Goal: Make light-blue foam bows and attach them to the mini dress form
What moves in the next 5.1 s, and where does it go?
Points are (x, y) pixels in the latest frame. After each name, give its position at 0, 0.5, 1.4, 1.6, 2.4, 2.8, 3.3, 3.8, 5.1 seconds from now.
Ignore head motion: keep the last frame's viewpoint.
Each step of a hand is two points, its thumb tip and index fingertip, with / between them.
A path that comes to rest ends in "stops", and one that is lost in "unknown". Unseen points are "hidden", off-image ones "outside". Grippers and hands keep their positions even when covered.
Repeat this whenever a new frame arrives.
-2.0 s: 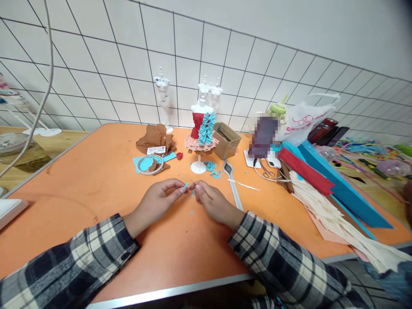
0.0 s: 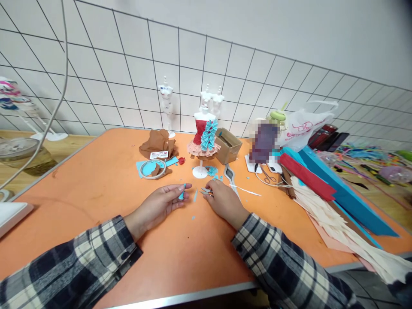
small light-blue foam piece: (182, 195) (187, 198) (195, 197) (194, 198) (192, 199) (193, 204) (193, 207) (192, 204) (192, 195)
left hand: (185, 188)/(190, 187) (189, 193)/(194, 193) (194, 200)/(191, 203) (193, 200)/(190, 203) (195, 203)/(189, 209) (196, 207)/(192, 211) (195, 200)/(192, 201) (194, 198)/(191, 194) (195, 202)/(192, 206)
right hand: (205, 196)/(206, 191) (191, 201)/(191, 200) (197, 202)/(197, 203) (199, 202)/(198, 203) (196, 202)/(195, 204) (193, 202)/(192, 199) (193, 201)/(193, 201) (193, 199)/(195, 199) (198, 193)/(199, 197)

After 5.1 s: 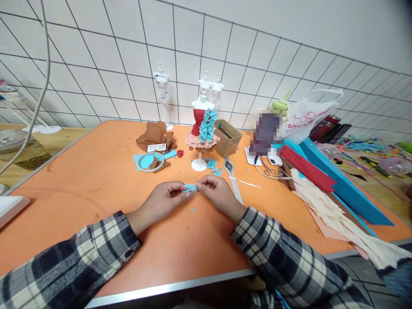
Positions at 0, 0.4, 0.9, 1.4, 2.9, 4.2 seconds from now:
left hand: (194, 194)/(191, 198) (192, 198)/(191, 202) (193, 197)/(191, 200) (193, 197)/(191, 202) (184, 185)/(186, 190) (182, 187)/(189, 179)
right hand: (196, 186)/(198, 190) (194, 190)/(195, 193) (193, 188)/(195, 190) (191, 192)/(194, 191) (221, 166)/(220, 160) (223, 188)/(221, 191)

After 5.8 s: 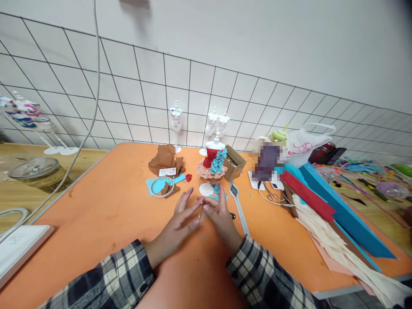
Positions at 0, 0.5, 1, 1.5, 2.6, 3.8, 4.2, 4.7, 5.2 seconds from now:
thin white tape roll: (162, 186) (162, 186) (162, 186) (162, 186) (168, 189) (173, 190) stops
left hand: (198, 219)/(202, 200) (196, 216)/(197, 193) (198, 219)/(200, 198) (212, 254)/(225, 237) (168, 196)/(172, 195) (186, 208)/(186, 217) (181, 201)/(186, 205) (188, 206)/(190, 212) (188, 208)/(190, 213)
right hand: (205, 205)/(220, 183) (233, 200)/(240, 179) (241, 203)/(244, 186) (245, 195)/(250, 176) (191, 204)/(189, 181) (198, 218)/(185, 210) (192, 222)/(183, 200) (196, 207)/(191, 202) (197, 206)/(198, 208)

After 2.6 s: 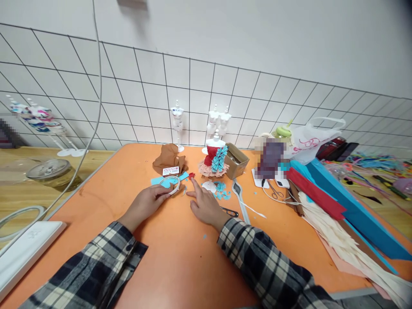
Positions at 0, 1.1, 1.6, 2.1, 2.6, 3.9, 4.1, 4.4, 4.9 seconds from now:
left hand: (170, 194)/(174, 193) (188, 206)/(188, 215) (183, 199)/(187, 203) (189, 204)/(192, 210) (190, 206)/(192, 211) (195, 211)/(199, 212) (192, 209)/(195, 209) (191, 210)/(194, 211) (192, 209)/(193, 212)
right hand: (193, 202)/(191, 179) (200, 216)/(186, 208) (193, 220)/(185, 198) (197, 205)/(193, 200) (199, 204)/(199, 206) (197, 208)/(196, 207) (196, 208)/(193, 207) stops

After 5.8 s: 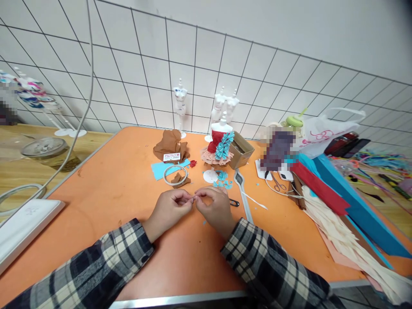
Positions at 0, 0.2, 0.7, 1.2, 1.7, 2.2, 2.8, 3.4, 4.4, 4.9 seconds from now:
short white tape strip: (195, 197) (195, 196) (204, 190) (247, 138) hidden hidden hidden hidden hidden hidden
left hand: (192, 201)/(193, 203) (193, 200)/(193, 202) (195, 202)/(197, 203) (197, 197)/(198, 198) (197, 197)/(199, 199) (196, 200)/(201, 201) (197, 197)/(201, 197) (197, 198)/(201, 197) (198, 206)/(205, 200) (198, 206)/(205, 199)
right hand: (197, 198)/(195, 199) (198, 195)/(196, 196) (208, 189)/(209, 191) (250, 141)/(247, 141) (257, 141)/(254, 135) (206, 192)/(200, 192) (202, 198)/(198, 192) (202, 197)/(200, 194) (221, 184)/(213, 181) (223, 187)/(222, 169)

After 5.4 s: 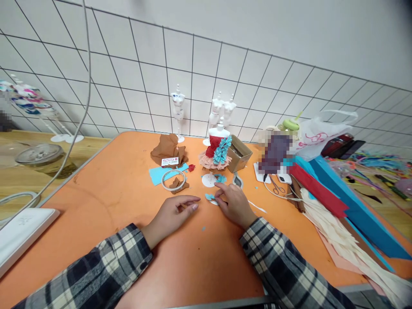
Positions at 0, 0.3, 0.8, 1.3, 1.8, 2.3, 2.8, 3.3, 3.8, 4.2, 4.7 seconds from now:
light-blue foam bow: (210, 197) (199, 207) (197, 206) (196, 207) (198, 209) (197, 209) (195, 207) (198, 211) (199, 213) (199, 214) (198, 219)
left hand: (197, 205)/(201, 203) (198, 204)/(200, 210) (198, 205)/(198, 211) (197, 206)/(198, 211) (198, 208)/(198, 212) (198, 207)/(197, 213) (197, 206)/(196, 210) (198, 209)/(198, 213) (200, 211)/(199, 214) (202, 213)/(200, 217) (199, 215)/(201, 219)
right hand: (218, 197)/(213, 186) (208, 209)/(198, 201) (207, 215)/(197, 205) (206, 212)/(197, 205) (207, 210)/(198, 206) (206, 210)/(197, 204) (205, 215)/(194, 206) (215, 203)/(206, 195) (213, 217)/(201, 211) (207, 217)/(201, 212) (208, 217)/(200, 218)

